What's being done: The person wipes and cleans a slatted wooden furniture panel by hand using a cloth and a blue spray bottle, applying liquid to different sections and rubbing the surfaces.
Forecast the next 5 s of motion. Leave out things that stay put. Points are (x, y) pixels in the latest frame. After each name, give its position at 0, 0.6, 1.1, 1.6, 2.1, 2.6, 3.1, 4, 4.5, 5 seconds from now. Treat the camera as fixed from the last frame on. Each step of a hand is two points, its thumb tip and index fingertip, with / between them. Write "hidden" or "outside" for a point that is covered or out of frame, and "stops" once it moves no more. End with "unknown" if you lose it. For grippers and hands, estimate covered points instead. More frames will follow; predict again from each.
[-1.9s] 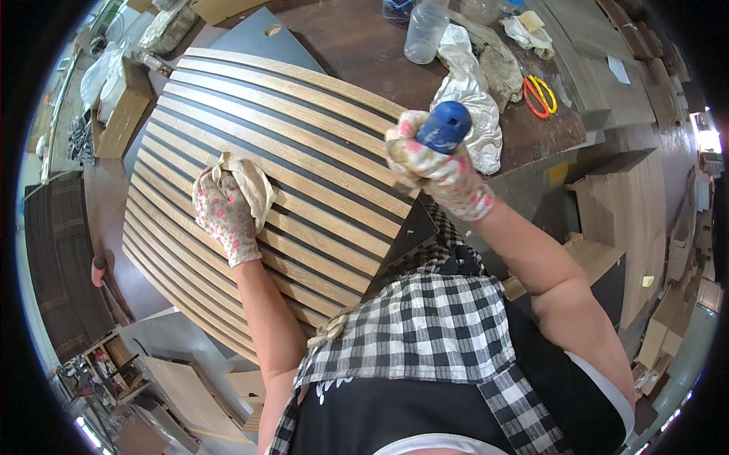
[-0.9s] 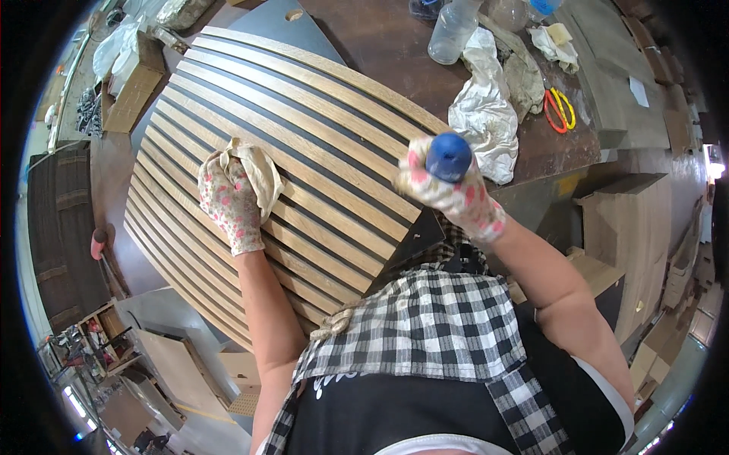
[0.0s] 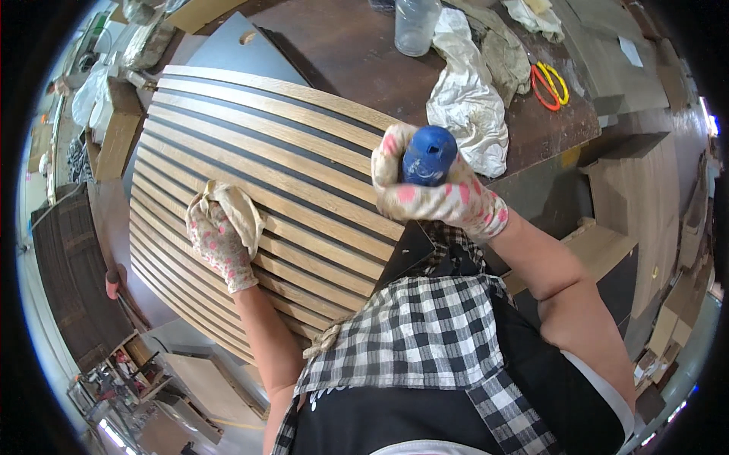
stained cream wiping cloth: (237, 213) (237, 217) (239, 219) (249, 218) (247, 220) (250, 218) (252, 219) (248, 219) (264, 205) (255, 203)
blue-handled scraper: (426, 162) (414, 142) (271, 104) (189, 85) (196, 96) (178, 95) (151, 95) (139, 80) (143, 69) (187, 77)
left hand: (214, 203)/(205, 196) (216, 207)/(202, 197) (222, 210)/(205, 204) (234, 208)/(218, 208) (226, 218)/(214, 212) (230, 216)/(216, 208) (236, 218)/(224, 211) (231, 207)/(227, 210) (250, 196)/(236, 196) (237, 202)/(212, 188)
right hand: (388, 190)/(379, 179) (405, 121)/(387, 140) (244, 105)/(247, 109) (161, 97)/(171, 95) (166, 107)/(181, 112) (155, 95)/(166, 102) (131, 115)/(139, 107) (126, 73)/(126, 81) (127, 66)/(138, 65) (162, 85)/(171, 77)

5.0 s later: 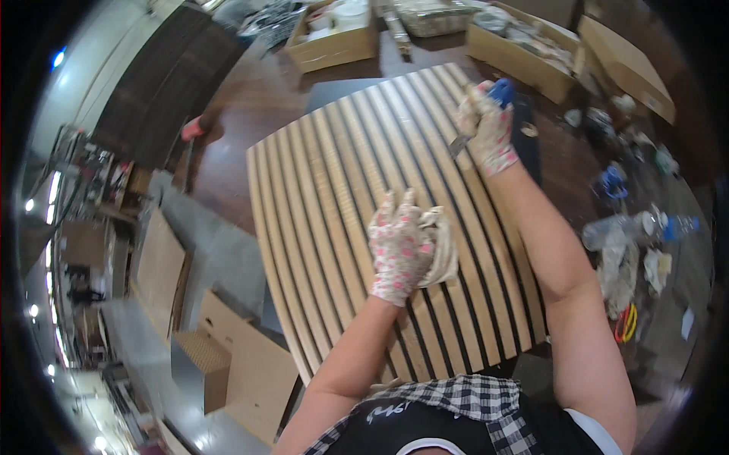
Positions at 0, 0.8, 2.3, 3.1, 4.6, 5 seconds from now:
stained cream wiping cloth: (437, 246) (434, 250) (442, 255) (453, 256) stops
blue-handled scraper: (489, 109) (500, 117) (461, 111) (406, 35) (408, 54) (415, 40)
left hand: (423, 228)/(417, 198) (414, 235)/(416, 209) (430, 242)/(425, 230) (444, 249)/(432, 226) (440, 249)/(428, 235) (445, 246)/(431, 234)
right hand: (469, 87)/(477, 90) (478, 102)/(484, 105) (431, 98)/(440, 94) (380, 28)/(389, 31) (386, 47)/(391, 49) (391, 34)/(400, 37)

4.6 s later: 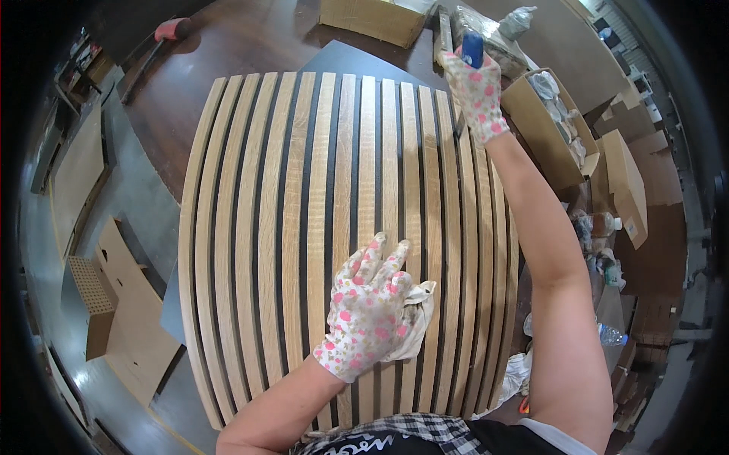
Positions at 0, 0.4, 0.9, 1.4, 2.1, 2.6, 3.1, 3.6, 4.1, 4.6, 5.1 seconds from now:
stained cream wiping cloth: (413, 321) (417, 321) (413, 320) (409, 317) (408, 318) (407, 318) (405, 317) (398, 318) (406, 317) (419, 317) (418, 317)
blue-handled scraper: (469, 71) (483, 62) (477, 46) (491, 108) (484, 83) (497, 132) (499, 132) (499, 81) (501, 77) (469, 91) (455, 62)
left hand: (409, 304)/(402, 284) (417, 303)/(407, 284) (409, 307)/(404, 286) (394, 299)/(399, 284) (403, 302)/(400, 279) (402, 304)/(399, 281) (390, 299)/(394, 283) (389, 296)/(386, 285) (398, 295)/(398, 281) (415, 299)/(407, 279) (412, 305)/(406, 276)
right hand: (453, 49)/(454, 54) (464, 40)/(468, 49) (466, 24)/(462, 31) (471, 87)/(474, 103) (459, 61)/(464, 69) (484, 101)/(480, 118) (476, 106)/(482, 117) (492, 54)/(501, 65) (495, 49)/(504, 58) (438, 64)/(446, 73) (433, 35)/(440, 45)

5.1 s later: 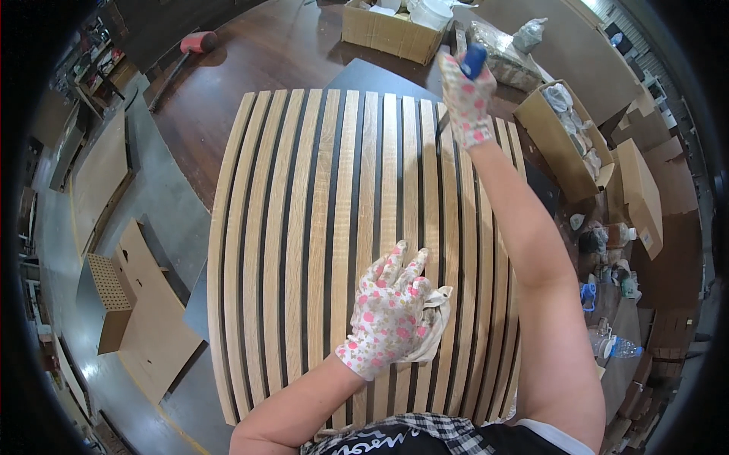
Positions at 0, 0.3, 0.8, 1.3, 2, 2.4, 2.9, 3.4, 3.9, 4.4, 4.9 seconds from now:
stained cream wiping cloth: (432, 324) (437, 328) (432, 321) (397, 320) (238, 374) (234, 373) (281, 365) (417, 322) (421, 327) (418, 324) (411, 324)
blue-handled scraper: (466, 78) (463, 63) (468, 99) (471, 122) (546, 365) (551, 352) (572, 217) (460, 99) (463, 69) (453, 69) (457, 91)
left hand: (426, 312)/(421, 284) (431, 312)/(425, 290) (431, 304)/(425, 279) (379, 292)/(388, 264) (214, 364)/(210, 352) (230, 365)/(221, 352) (258, 351)/(253, 338) (408, 296)/(420, 259) (407, 303)/(421, 264) (402, 306)/(420, 266) (394, 304)/(410, 263)
right hand: (444, 53)/(451, 63) (447, 40)/(444, 47) (442, 80)/(449, 90) (443, 103)/(453, 108) (544, 344)/(547, 346) (547, 345)/(559, 338) (568, 190)/(572, 183) (453, 69)/(457, 76) (457, 44)/(462, 52) (460, 54)/(454, 57) (439, 66)/(445, 72)

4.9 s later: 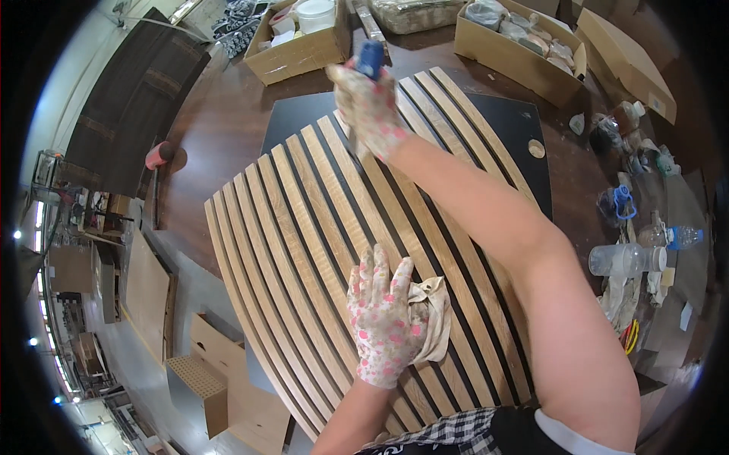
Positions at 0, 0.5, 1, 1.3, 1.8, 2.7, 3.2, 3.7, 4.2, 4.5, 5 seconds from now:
slatted wooden panel: (376, 248) (376, 248) (376, 248) (376, 248) (376, 248) (376, 248) (406, 261) (408, 245) (421, 242) (420, 238) (433, 243)
stained cream wiping cloth: (431, 318) (434, 315) (438, 313) (452, 311) (451, 306) (300, 339) (320, 419) (331, 426) (338, 435) (346, 438) (350, 447)
blue-handled scraper: (367, 78) (411, 128) (389, 104) (364, 46) (359, 59) (524, 309) (519, 387) (520, 405) (542, 411) (552, 401) (564, 387)
left hand: (409, 305)/(406, 263) (420, 299)/(402, 259) (418, 295)/(409, 268) (438, 290)/(421, 270) (439, 283)/(420, 258) (262, 335)/(268, 297) (291, 420)/(291, 403) (313, 419)/(322, 407) (323, 424)/(330, 413) (325, 427)/(338, 416) (333, 441)/(347, 426)
right hand: (333, 69)/(345, 69) (371, 122)/(388, 123) (355, 98)/(371, 96) (332, 35)/(347, 34) (325, 50)/(343, 48) (499, 303)/(508, 303) (494, 383)/(498, 367) (494, 400)/(507, 398) (523, 408)/(532, 402) (540, 393)/(547, 389) (550, 379)/(555, 377)

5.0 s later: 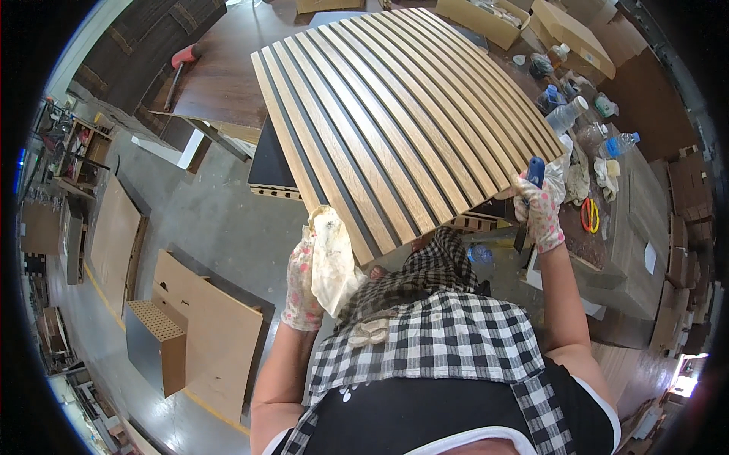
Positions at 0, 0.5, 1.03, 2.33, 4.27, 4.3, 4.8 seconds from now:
slatted wooden panel: (401, 111) (403, 114) (401, 113) (391, 111) (377, 132) (375, 133) (379, 123)
stained cream wiping cloth: (333, 260) (346, 255) (328, 256) (359, 273) (315, 283) (315, 285) (342, 265)
blue-handled scraper: (532, 188) (535, 188) (540, 182) (544, 175) (546, 127) (544, 125) (539, 129)
left hand: (314, 243)/(330, 229) (330, 237)/(345, 228) (350, 257)/(332, 226) (348, 255)/(346, 240) (291, 271)/(296, 265) (289, 272)/(293, 267) (314, 254)/(315, 246)
right hand: (515, 178)/(520, 180) (519, 177)/(522, 182) (528, 171)/(533, 172) (533, 164)/(531, 172) (532, 124)/(535, 129) (530, 124)/(533, 129) (527, 127)/(531, 136)

